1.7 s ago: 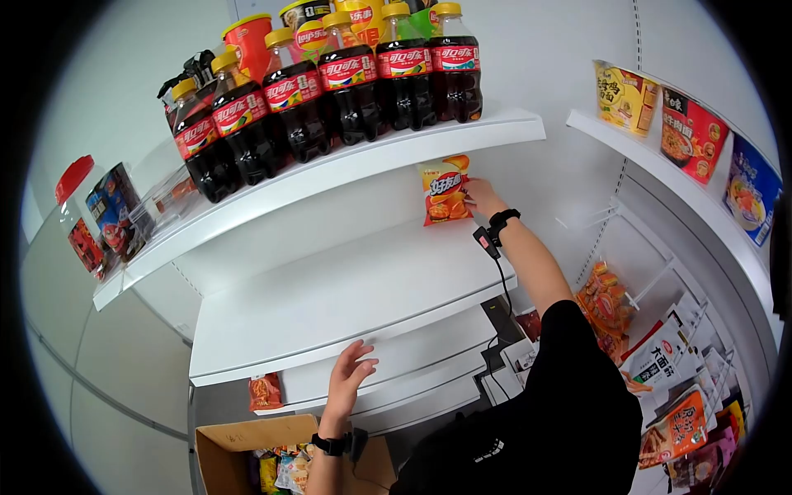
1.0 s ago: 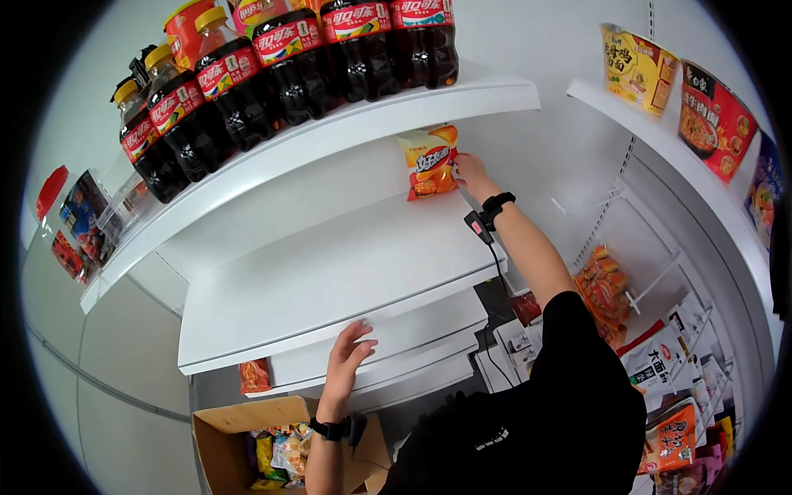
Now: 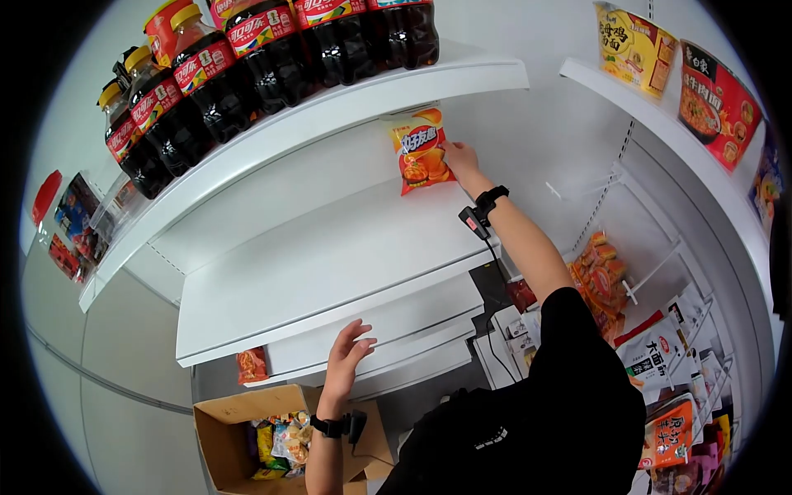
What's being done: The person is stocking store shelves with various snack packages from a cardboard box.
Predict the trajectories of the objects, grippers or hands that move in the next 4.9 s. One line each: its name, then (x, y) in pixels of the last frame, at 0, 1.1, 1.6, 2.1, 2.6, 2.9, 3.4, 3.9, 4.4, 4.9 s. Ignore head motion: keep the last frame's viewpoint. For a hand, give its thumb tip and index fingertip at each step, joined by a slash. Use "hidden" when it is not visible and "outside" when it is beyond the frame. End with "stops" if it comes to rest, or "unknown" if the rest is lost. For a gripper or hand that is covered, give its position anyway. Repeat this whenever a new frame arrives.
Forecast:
white Oishi snack bag: hidden (291, 451) (291, 451) (291, 451) (291, 451) (291, 451) (291, 451) (291, 451) (286, 452) (263, 447)
left hand: (364, 342)/(361, 322) (301, 467)/(300, 450) outside outside (302, 494)/(312, 492) (290, 484)/(303, 486) (278, 462)/(290, 466) (277, 456)/(284, 459) (284, 458)/(287, 459) (261, 453)/(264, 453)
right hand: (445, 140)/(443, 148) (439, 253)/(434, 252) (342, 401)/(341, 401) (319, 455)/(329, 452) (306, 438)/(326, 433) (305, 434)/(309, 438) stops

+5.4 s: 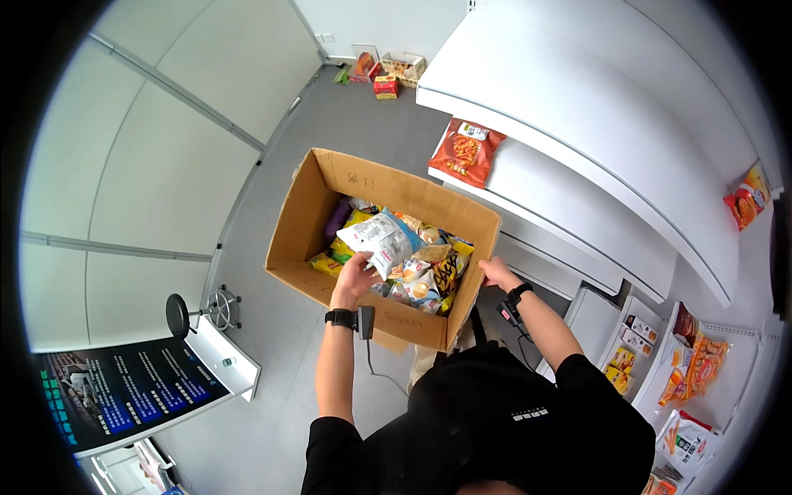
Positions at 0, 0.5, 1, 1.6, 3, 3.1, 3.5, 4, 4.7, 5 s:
white Oishi snack bag: (381, 240) (376, 254) (473, 297) (556, 302) (753, 215) (755, 195) (743, 158) (730, 137) (736, 145) (729, 160)
left hand: (369, 254)/(375, 250) (373, 305)/(372, 296) (447, 366)/(446, 365) (528, 374)/(534, 359) (765, 266)/(764, 239) (768, 240)/(766, 212) (759, 189)/(754, 165) (742, 163)/(739, 148) (752, 179)/(724, 136) (758, 209)/(734, 162)
right hand: (478, 262)/(477, 265) (486, 269)/(492, 266) (497, 323)/(483, 311) (568, 356)/(582, 324) (717, 360)/(721, 344) (719, 354)/(724, 340) (731, 325)/(731, 313) (729, 303)/(728, 294) (725, 314)/(724, 305) (718, 333)/(716, 322)

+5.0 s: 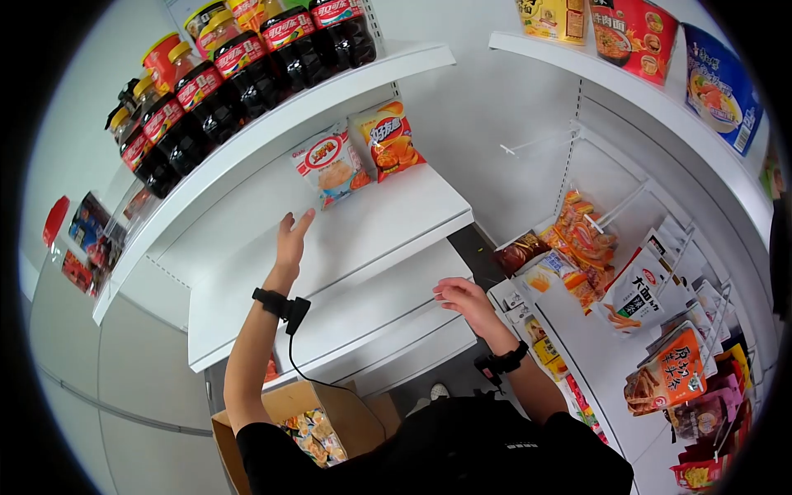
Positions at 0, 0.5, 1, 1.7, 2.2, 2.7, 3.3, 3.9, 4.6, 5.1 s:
left hand: (310, 212)/(292, 216) (331, 368)/(321, 354) (332, 464)/(328, 460) (308, 494)/(315, 492) outside/(311, 494) outside/(311, 493) (304, 488)/(312, 487) (300, 467)/(307, 470) (290, 474)/(294, 484) (293, 481)/(296, 480)
right hand: (449, 290)/(441, 286) (450, 351)/(442, 347) (405, 410)/(399, 408) (342, 456)/(341, 454) (334, 469)/(344, 466) (332, 465)/(342, 462) (322, 431)/(329, 432) stops

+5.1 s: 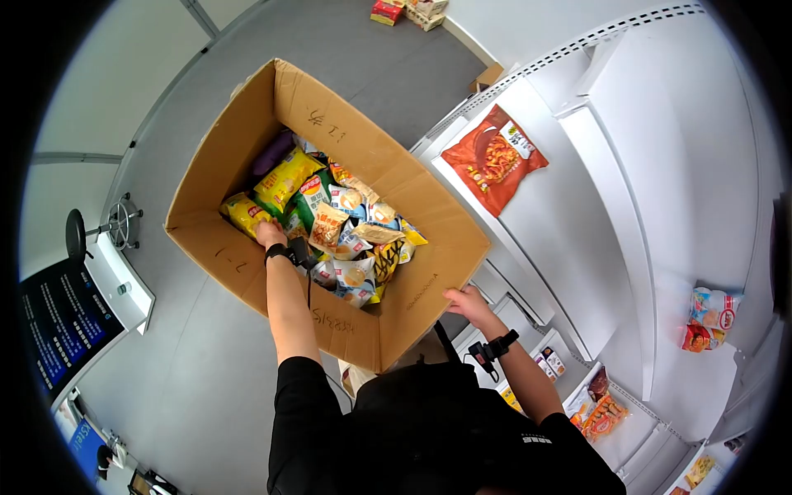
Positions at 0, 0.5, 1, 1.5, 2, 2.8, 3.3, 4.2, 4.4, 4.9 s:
yellow Lay's chip bag: (247, 215) (286, 211) (332, 297) (415, 405) (490, 444) (581, 466) (600, 455) (676, 426) (696, 423) (714, 375)
left hand: (262, 220)/(263, 218) (281, 218)/(283, 220) (304, 312)/(311, 311) (373, 411)/(384, 414) (475, 463)/(487, 448) (563, 482)/(569, 465) (582, 462)/(590, 449) (655, 425)/(672, 402) (657, 415)/(675, 392) (663, 408)/(677, 388)
right hand: (447, 292)/(441, 291) (449, 296)/(443, 293) (456, 315)/(458, 307) (468, 410)/(450, 391) (518, 444)/(510, 432) (572, 476)/(575, 462) (592, 468)/(602, 452) (667, 433)/(669, 424) (689, 425)/(690, 416) (708, 376)/(708, 369)

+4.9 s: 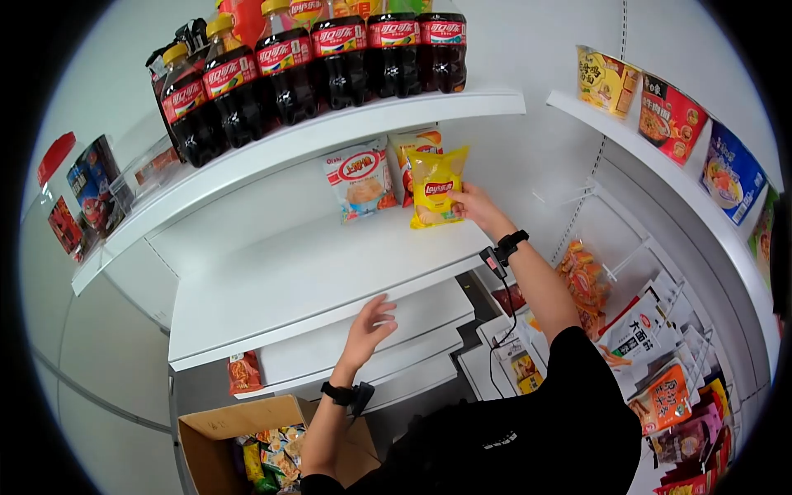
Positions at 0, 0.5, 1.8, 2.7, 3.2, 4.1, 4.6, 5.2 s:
left hand: (394, 326)/(387, 297) (397, 321)/(390, 296) (387, 332)/(379, 307) (372, 344)/(364, 320) (365, 364)/(362, 342) (373, 472)/(368, 457) outside outside
right hand: (449, 192)/(446, 190) (445, 181)/(442, 180) (439, 207)/(443, 195) (435, 218)/(443, 206) (453, 231)/(471, 213) (485, 360)/(475, 362) (470, 422)/(459, 426) (344, 469)/(342, 472)

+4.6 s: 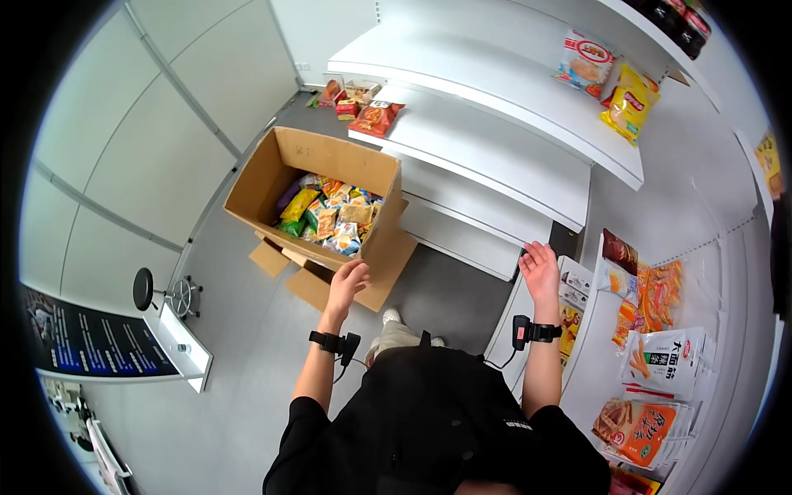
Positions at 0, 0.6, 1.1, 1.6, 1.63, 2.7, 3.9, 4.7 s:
yellow Lay's chip bag: (298, 205) (298, 205) (298, 205) (298, 205) (298, 205) (297, 200) (290, 176) (357, 164)
left hand: (363, 266)/(364, 261) (294, 247)/(299, 246) (277, 205)/(284, 209) (289, 196)/(294, 208) (290, 198)/(294, 208) (287, 202)/(289, 204) (275, 167)/(278, 169) (321, 145)/(326, 146)
right hand: (547, 245)/(534, 244) (420, 197)/(412, 203) (361, 183)/(381, 196) (380, 196)/(381, 201) (378, 195)/(380, 200) (383, 202)/(387, 208) (343, 174)/(360, 167) (349, 183)/(370, 170)

